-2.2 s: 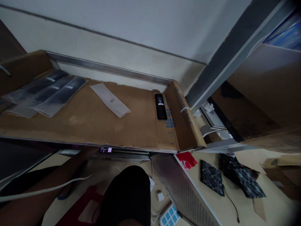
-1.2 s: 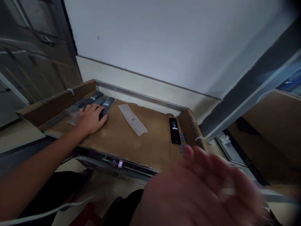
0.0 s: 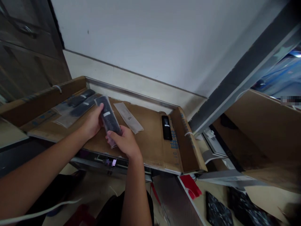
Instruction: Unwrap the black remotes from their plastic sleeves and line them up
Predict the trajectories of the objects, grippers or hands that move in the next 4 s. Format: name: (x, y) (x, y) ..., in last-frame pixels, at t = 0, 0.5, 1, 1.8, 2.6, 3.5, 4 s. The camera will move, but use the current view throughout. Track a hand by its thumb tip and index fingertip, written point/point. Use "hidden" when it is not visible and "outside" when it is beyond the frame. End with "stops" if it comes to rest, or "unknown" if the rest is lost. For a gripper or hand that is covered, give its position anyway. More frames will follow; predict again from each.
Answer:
black remote with white label: (108, 117) (105, 116) (116, 112) (120, 122) (128, 125) (158, 128) (159, 125)
translucent plastic sleeve: (108, 121) (105, 119) (115, 109) (113, 101) (87, 89) (115, 128) (116, 128)

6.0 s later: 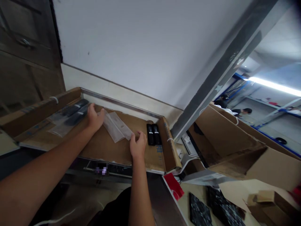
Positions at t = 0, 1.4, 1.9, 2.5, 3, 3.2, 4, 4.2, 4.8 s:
translucent plastic sleeve: (112, 127) (107, 140) stops
black remote with white label: (77, 116) (83, 120) (93, 129) (130, 126) (129, 130) (131, 132) (128, 133) stops
translucent plastic sleeve: (70, 122) (79, 123) (94, 136) (130, 132) (129, 133) (131, 128) (128, 129) (127, 128) (124, 126)
left hand: (104, 109)/(98, 104) (87, 127)/(79, 122) (98, 118)/(98, 123) (131, 111)/(128, 120) (127, 111)/(123, 122) (129, 111)/(126, 119) (137, 119)/(126, 119) (136, 116)/(126, 117) (132, 111)/(123, 113)
right hand: (135, 135)/(138, 131) (137, 133)/(135, 134) (137, 132)/(133, 139) (129, 139)/(130, 138) (123, 142)/(127, 139) (124, 143)/(128, 139) (124, 144)/(126, 141) stops

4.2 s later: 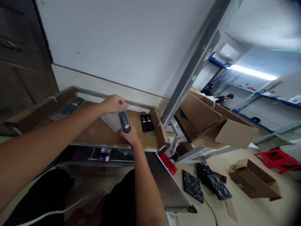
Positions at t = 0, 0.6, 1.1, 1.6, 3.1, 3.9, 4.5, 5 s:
black remote with white label: (125, 122) (123, 122) (123, 122) (124, 122) (133, 120) (137, 120) stops
translucent plastic sleeve: (123, 117) (121, 116) (120, 116) (119, 113) (104, 128) stops
left hand: (130, 106)/(121, 108) (126, 102)/(118, 105) (126, 103)/(116, 106) (127, 97)/(119, 101) (94, 111)/(89, 117) stops
right hand: (121, 131)/(124, 129) (122, 131)/(124, 130) (122, 131)/(124, 130) (122, 131)/(125, 129) (132, 126)/(136, 120) (139, 124)/(137, 122) (130, 121)/(130, 122) (118, 128)/(121, 134)

